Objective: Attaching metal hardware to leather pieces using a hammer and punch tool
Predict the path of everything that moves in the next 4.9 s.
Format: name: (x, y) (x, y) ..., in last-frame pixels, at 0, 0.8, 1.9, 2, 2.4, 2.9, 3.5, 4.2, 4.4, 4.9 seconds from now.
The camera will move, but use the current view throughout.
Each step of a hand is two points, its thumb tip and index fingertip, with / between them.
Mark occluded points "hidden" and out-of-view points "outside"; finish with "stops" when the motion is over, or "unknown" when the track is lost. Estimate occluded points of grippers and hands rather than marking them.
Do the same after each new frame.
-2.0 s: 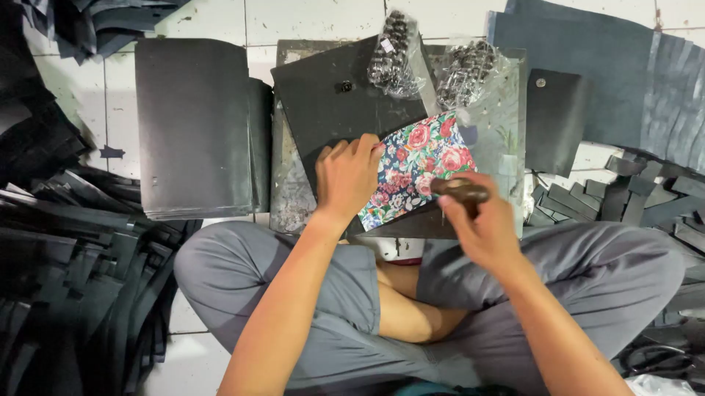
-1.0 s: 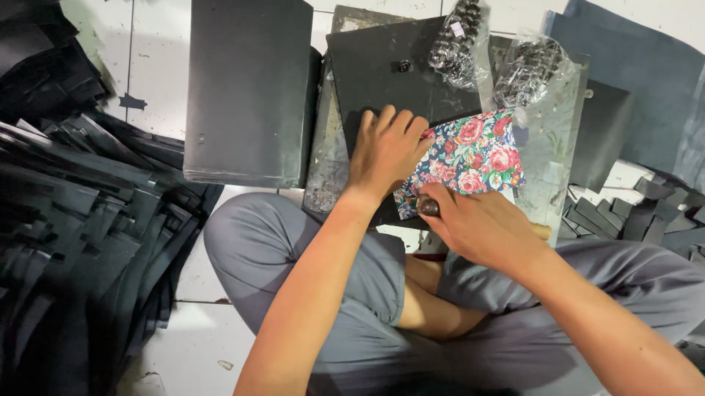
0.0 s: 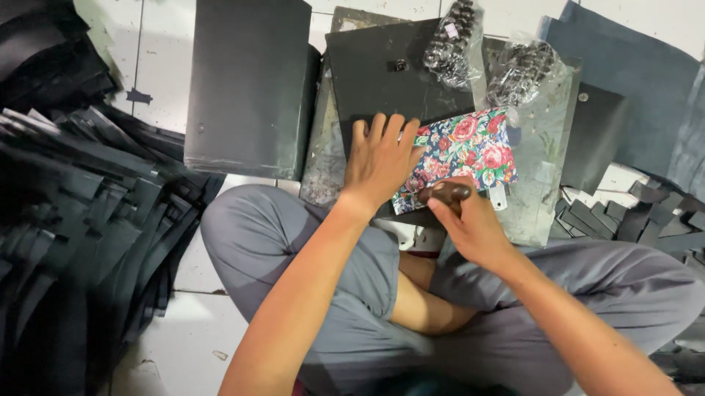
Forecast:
hammer with wooden handle: (449, 195) (434, 200) (426, 198) (421, 197) (435, 188) (396, 207) (423, 198) (536, 162) (534, 152) (558, 185)
black leather piece with floral lining and snaps: (456, 156) (453, 156) (450, 154) (449, 155) (449, 155) (449, 157) (441, 159) (443, 171) (443, 170) (451, 176)
left hand: (424, 141)/(413, 122) (424, 141)/(412, 125) (419, 137)/(409, 125) (416, 137)/(407, 126) (418, 141)/(409, 122) (417, 143)/(409, 124) (415, 141)/(404, 127) (405, 231)/(418, 192) (408, 211)/(411, 199) (409, 195)/(404, 195)
right hand: (430, 203)/(441, 187) (409, 204)/(429, 195) (413, 205)/(440, 201) (412, 204)/(437, 196) (411, 196)/(427, 190) (407, 217)/(417, 205) (408, 206)/(434, 202) (530, 168)/(537, 152) (521, 172)/(524, 163) (468, 217)/(491, 183)

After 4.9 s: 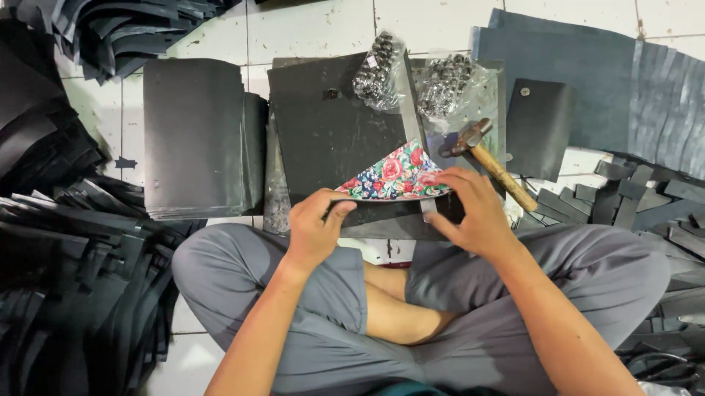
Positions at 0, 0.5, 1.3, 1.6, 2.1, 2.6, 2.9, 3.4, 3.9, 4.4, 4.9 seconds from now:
black leather piece with floral lining and snaps: (394, 178) (376, 214) (383, 226) (390, 213) (397, 211) (401, 209) (429, 176) (581, 139) (557, 139) (542, 131) (542, 131)
clear plastic bag of metal snaps: (447, 87) (447, 87) (447, 87) (447, 87) (447, 87) (447, 87) (447, 87) (447, 87) (447, 87) (447, 87) (466, 88)
left hand: (355, 202)/(354, 203) (315, 175)/(320, 195) (329, 180)/(336, 198) (331, 178)/(347, 186) (355, 191)/(356, 191) (351, 191)/(356, 181) (360, 188)/(362, 173) (428, 214)/(426, 191) (341, 169)/(343, 157) (346, 159)/(349, 146) (352, 159)/(352, 145)
right hand: (423, 213)/(436, 178) (447, 236)/(436, 194) (437, 228)/(431, 182) (479, 194)/(455, 194) (446, 196)/(449, 194) (464, 193)/(462, 173) (512, 225)/(492, 182) (625, 139)/(638, 119) (586, 136)/(608, 117) (428, 135)/(451, 95) (358, 78)/(407, 68)

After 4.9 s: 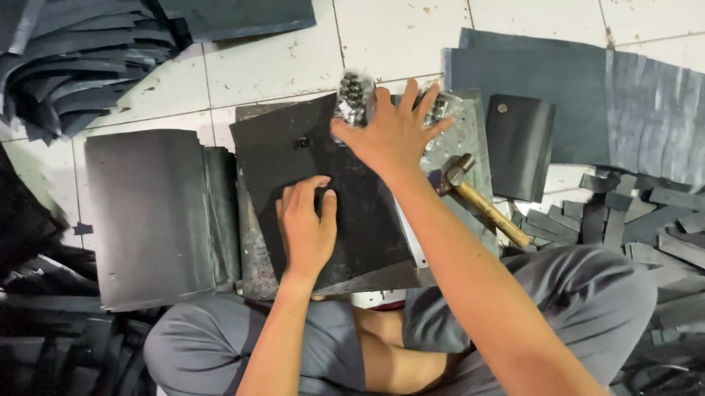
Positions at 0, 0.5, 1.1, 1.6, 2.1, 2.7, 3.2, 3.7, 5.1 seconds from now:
plastic bag of metal snaps with label: (355, 101) (406, 110) (386, 104) stops
black rectangular board: (344, 204) (344, 204) (318, 189) (422, 209) (619, 178) outside (691, 297) (576, 219) (576, 219)
steel ruler: (412, 240) (412, 240) (373, 179) (503, 202) outside outside outside hidden hidden
small metal snap part: (302, 143) (302, 143) (311, 146) (307, 155) (318, 174) (240, 178) (310, 179) (319, 162) (334, 161)
left hand: (332, 194)/(330, 181) (319, 184)/(306, 164) (314, 154)/(317, 143) (308, 163)/(309, 148) (326, 184)/(329, 169) (243, 187)/(258, 167) (317, 188)/(321, 174) (319, 170)/(313, 155) (306, 152)/(310, 149)
right hand: (329, 113)/(379, 95) (405, 136)/(433, 100) (370, 195)/(384, 183) (507, 236)/(504, 205) outside outside outside (364, 196)/(359, 177) (337, 159)/(332, 159)

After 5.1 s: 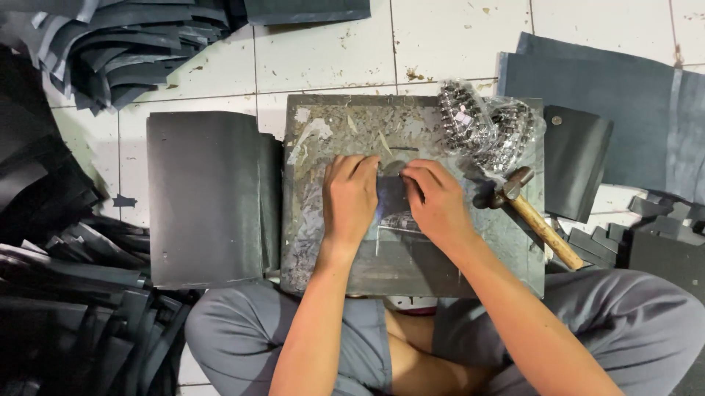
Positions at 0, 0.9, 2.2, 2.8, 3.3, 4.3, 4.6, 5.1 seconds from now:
plain black leather piece: hidden (207, 190) (374, 242) (405, 237) (404, 242) (418, 236) (398, 223) (402, 226)
small metal snap part: (402, 174) (401, 170) (401, 170) (401, 170) (417, 167) (470, 208) (477, 204) (476, 206)
left hand: (376, 164)/(381, 160) (195, 241)/(139, 237) (317, 257)/(310, 227) (393, 219)/(391, 198) (365, 194)/(375, 185) (413, 233)/(399, 193) (374, 195)/(376, 197) (374, 198)/(379, 194)
right hand: (408, 173)/(403, 173) (252, 245)/(272, 220) (410, 231)/(418, 208) (445, 238)/(458, 237) (415, 171)/(413, 162) (471, 213)/(476, 209) (481, 208)/(484, 203) (475, 210)/(480, 205)

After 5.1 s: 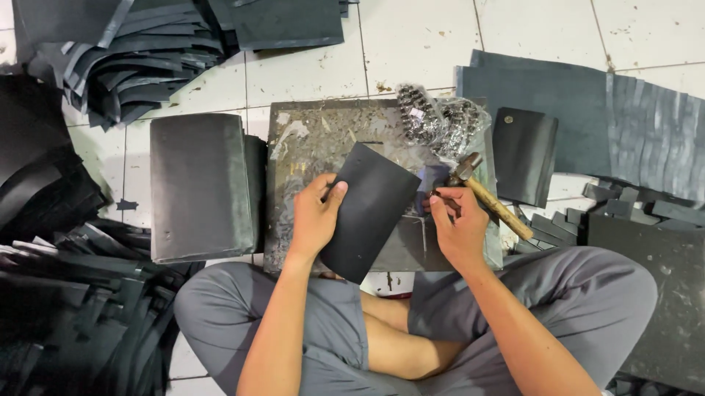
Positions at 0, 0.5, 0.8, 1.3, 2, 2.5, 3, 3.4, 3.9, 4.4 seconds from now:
plain black leather piece: (367, 212) (367, 211) (367, 211) (365, 212) (366, 215) (366, 221) (371, 245) (367, 243) stops
small metal snap part: (434, 195) (426, 200) (423, 201) (421, 202) (420, 202) (401, 199) (374, 210) (371, 212) (377, 213) (384, 212)
left hand: (341, 187)/(346, 184) (341, 182)/(345, 182) (342, 182)/(344, 182) (344, 183)/(347, 183) (346, 188)/(346, 186) (348, 204)/(337, 188) (352, 209)/(350, 198) (355, 205)/(346, 194) (355, 203)/(347, 184) (355, 204)/(347, 182)
right hand: (434, 198)/(437, 194) (427, 203)/(430, 200) (425, 203)/(427, 201) (423, 203)/(425, 201) (421, 204)/(425, 201) (407, 208)/(410, 201) (384, 219)/(379, 211) (380, 222)/(377, 211) (384, 221)/(383, 212) (389, 216)/(389, 211)

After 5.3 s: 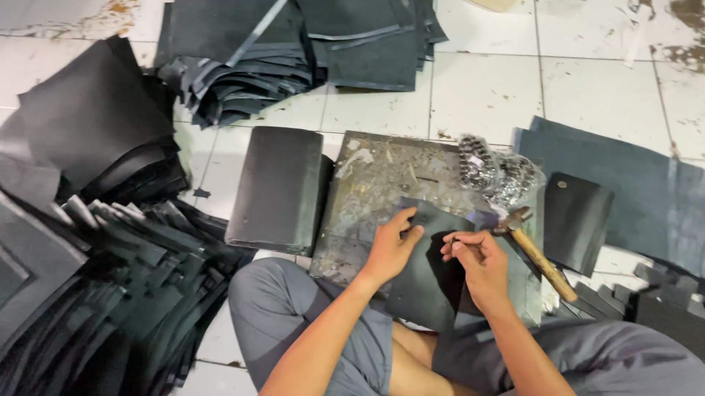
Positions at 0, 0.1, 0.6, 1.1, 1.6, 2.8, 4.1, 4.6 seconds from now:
black leather piece with floral lining and snaps: (576, 222) (576, 222) (576, 222) (576, 222) (576, 222) (576, 214) (523, 187) (519, 191)
plain black leather piece: (430, 266) (431, 265) (434, 272) (435, 272) (435, 271) (415, 263) stops
left hand: (419, 229)/(415, 210) (418, 227)/(415, 213) (417, 227)/(415, 232) (416, 222)/(417, 222) (419, 227)/(421, 228) (400, 219)/(395, 211) (406, 217)/(398, 209) (402, 216)/(402, 216)
right hand: (455, 242)/(457, 240) (456, 243)/(457, 240) (455, 243)/(453, 238) (460, 245)/(455, 235) (458, 245)/(453, 239) (561, 240)/(605, 238) (542, 213)/(569, 195) (555, 215)/(585, 192)

